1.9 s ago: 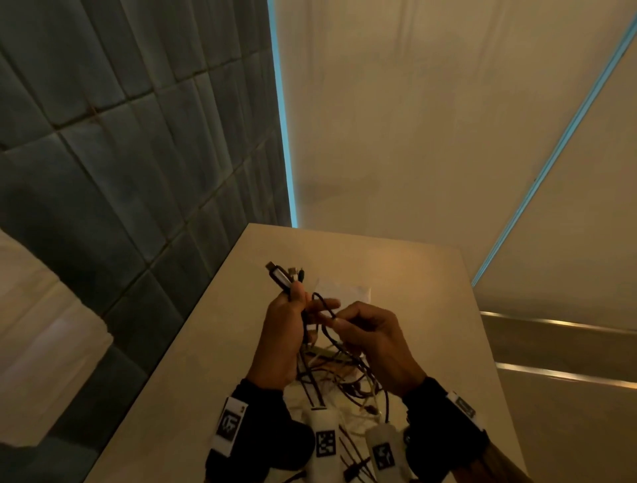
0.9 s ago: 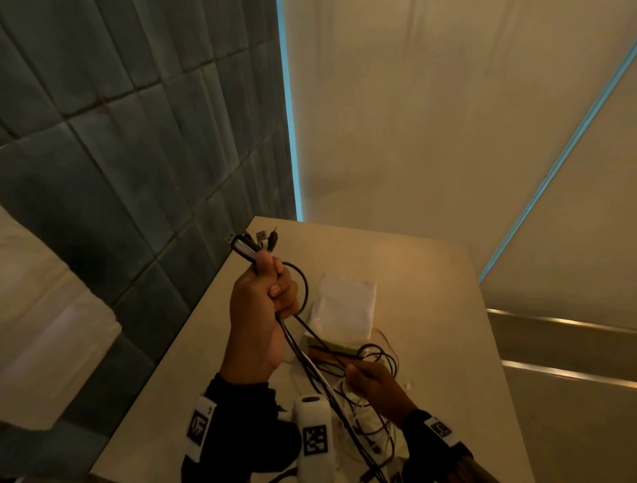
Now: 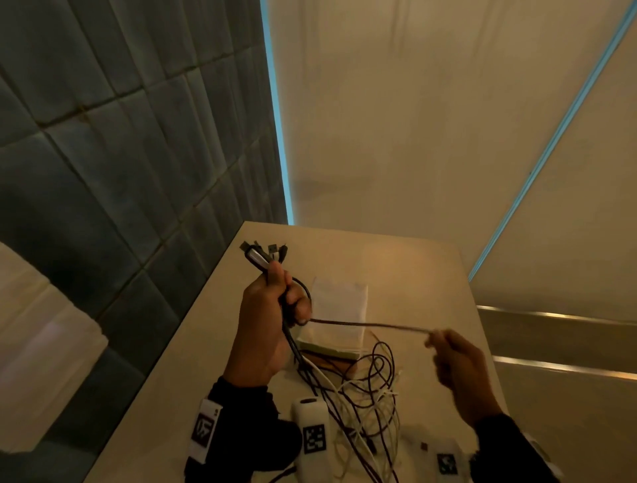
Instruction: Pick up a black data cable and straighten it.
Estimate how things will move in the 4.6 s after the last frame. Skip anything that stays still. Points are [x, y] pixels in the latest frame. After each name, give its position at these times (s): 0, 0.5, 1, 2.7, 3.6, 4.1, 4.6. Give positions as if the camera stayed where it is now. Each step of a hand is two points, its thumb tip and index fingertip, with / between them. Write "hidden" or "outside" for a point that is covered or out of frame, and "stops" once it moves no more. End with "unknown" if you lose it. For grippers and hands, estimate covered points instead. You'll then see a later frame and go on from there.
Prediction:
bundle of data cables: [293, 344] [308, 334] [399, 353] hidden hidden [352, 385] [358, 382]
black data cable: [378, 326] [425, 381] [465, 411] hidden hidden hidden hidden
black data cable: [376, 373] [376, 373] [376, 373] [376, 373] [376, 377] [376, 379] [390, 388]
left hand: [279, 262]/[293, 285] [297, 252]/[310, 276] [392, 271]/[404, 296] unknown
right hand: [431, 334]/[424, 351] [601, 453]/[593, 455] [497, 379]/[486, 367] unknown

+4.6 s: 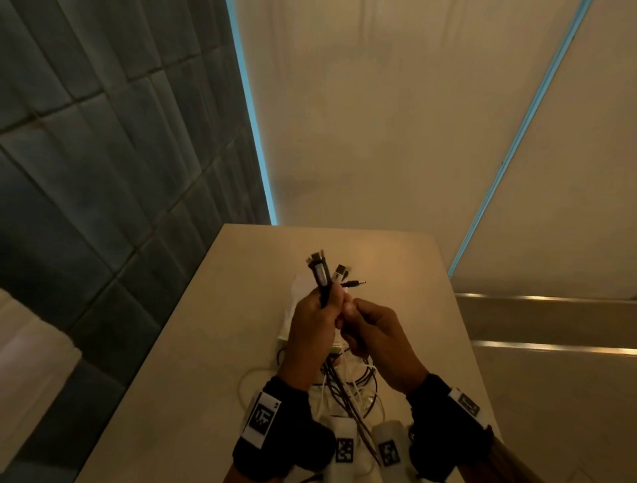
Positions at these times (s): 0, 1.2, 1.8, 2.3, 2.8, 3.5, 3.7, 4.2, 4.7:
bundle of data cables: [331, 373] [291, 355] [290, 344] [276, 345] [291, 350] [280, 332] [275, 338] [275, 350] [275, 342]
black data cable: [362, 376] [318, 285] [316, 332] [311, 333] [297, 307] [307, 326] [306, 334] [295, 304] [294, 328]
left hand: [338, 283]/[351, 304] [271, 270]/[285, 294] [271, 263]/[284, 284] [249, 266]/[262, 286] [265, 270]/[284, 283] [262, 257]/[277, 281] [250, 255]/[263, 279] [252, 270]/[271, 283] [248, 260]/[260, 286]
right hand: [348, 305]/[340, 328] [329, 297]/[328, 311] [328, 337]/[335, 355] [337, 340]/[341, 354] [302, 311]/[310, 318] [323, 340]/[329, 361] [328, 351]/[329, 367] [292, 304]/[298, 312] [308, 340]/[307, 352]

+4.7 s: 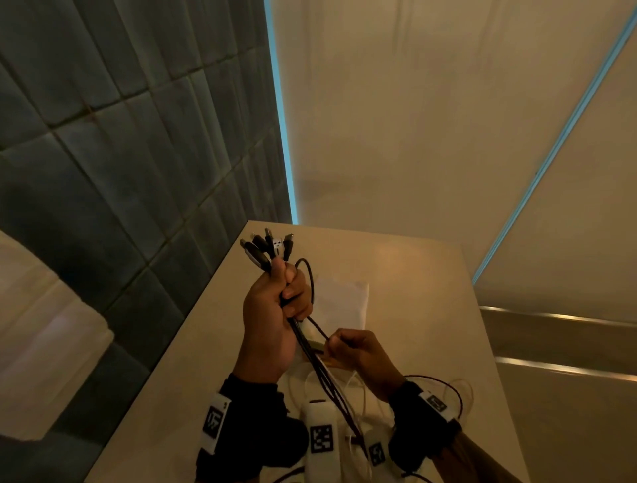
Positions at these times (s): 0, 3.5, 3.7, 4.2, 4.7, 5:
bundle of data cables: [302, 341] hidden hidden hidden hidden [318, 363]
black data cable: [440, 382] [440, 382] [440, 382] [440, 382] [406, 381] [396, 381]

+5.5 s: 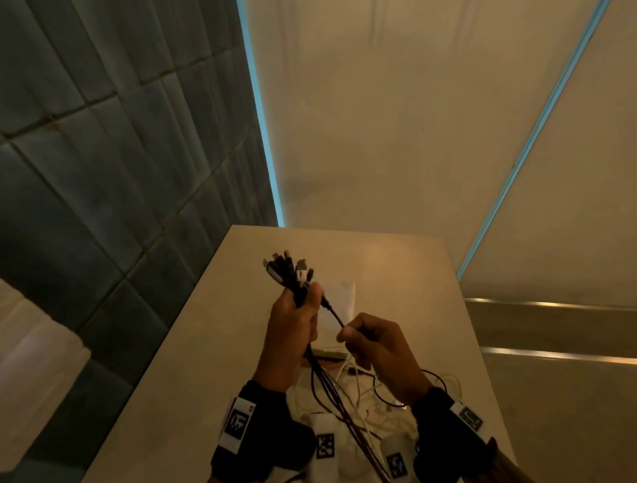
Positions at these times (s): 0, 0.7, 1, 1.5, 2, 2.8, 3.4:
bundle of data cables: [314, 362] [300, 357] [283, 359] [294, 343] [294, 342] [283, 351] [286, 344]
black data cable: [340, 324] [319, 340] [317, 348] [310, 318] [316, 332] [320, 287] [309, 334]
left hand: [315, 285]/[321, 299] [284, 275]/[298, 297] [260, 270]/[272, 290] [277, 269]/[293, 293] [277, 268]/[288, 290] [266, 278]/[278, 294] [261, 267]/[273, 288]
right hand: [344, 328]/[342, 341] [324, 340]/[332, 359] [341, 357]/[343, 375] [320, 319]/[321, 331] [329, 343]/[332, 358] [331, 302]/[329, 311] [318, 343]/[322, 359]

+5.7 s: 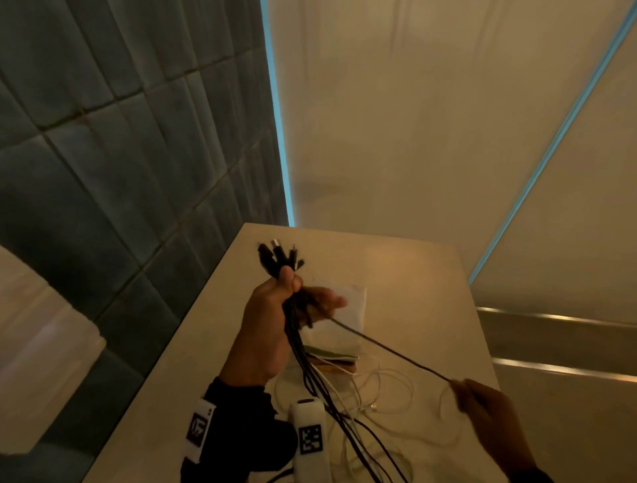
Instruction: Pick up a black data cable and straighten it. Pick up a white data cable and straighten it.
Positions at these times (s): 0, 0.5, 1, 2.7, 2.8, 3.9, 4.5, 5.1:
bundle of data cables: [297, 345] [353, 343] [406, 358] hidden hidden [316, 360] [330, 371] [332, 349]
black data cable: [388, 350] [455, 388] hidden hidden hidden hidden hidden hidden
white data cable: [386, 398] [386, 398] [386, 398] [386, 398] [386, 398] [365, 385] [371, 366] [339, 313]
left hand: [291, 268]/[306, 289] [343, 266]/[350, 288] [405, 284]/[410, 312] unknown

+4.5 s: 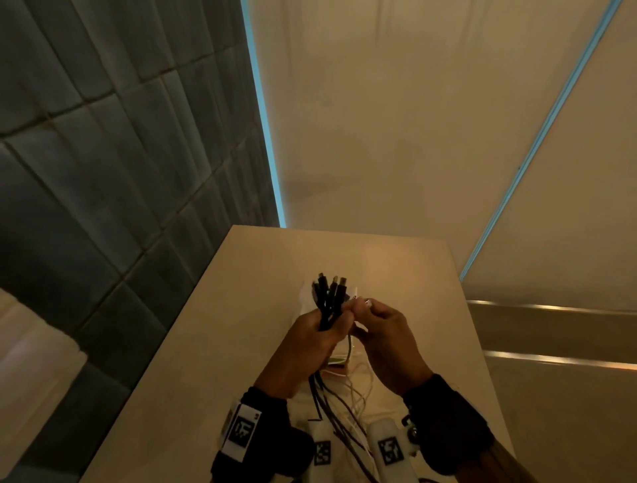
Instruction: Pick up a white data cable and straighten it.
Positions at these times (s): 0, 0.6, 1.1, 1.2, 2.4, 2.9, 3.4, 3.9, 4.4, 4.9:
bundle of data cables: [317, 380] [318, 357] [303, 362] [296, 362] [290, 354] [291, 353] [299, 348] [290, 355] [284, 354] [291, 353]
white data cable: [358, 373] [324, 320] [321, 356] [322, 360] [318, 352] [320, 295] [312, 327] [310, 342] [316, 291] [307, 318]
left hand: [352, 310]/[354, 323] [308, 285]/[322, 298] [279, 275]/[286, 296] [271, 275]/[276, 295] [268, 275]/[278, 291] [275, 288]/[284, 297] [276, 275]/[284, 289] [270, 277]/[275, 294] [266, 283]/[276, 288] [267, 276]/[273, 291]
right hand: [357, 301]/[340, 310] [330, 325]/[330, 338] [338, 363]/[343, 381] [346, 373]/[351, 392] [341, 364]/[343, 382] [333, 317]/[337, 330] [317, 347]/[319, 358] [330, 360]/[335, 379] [332, 305]/[333, 317] [310, 343]/[313, 361]

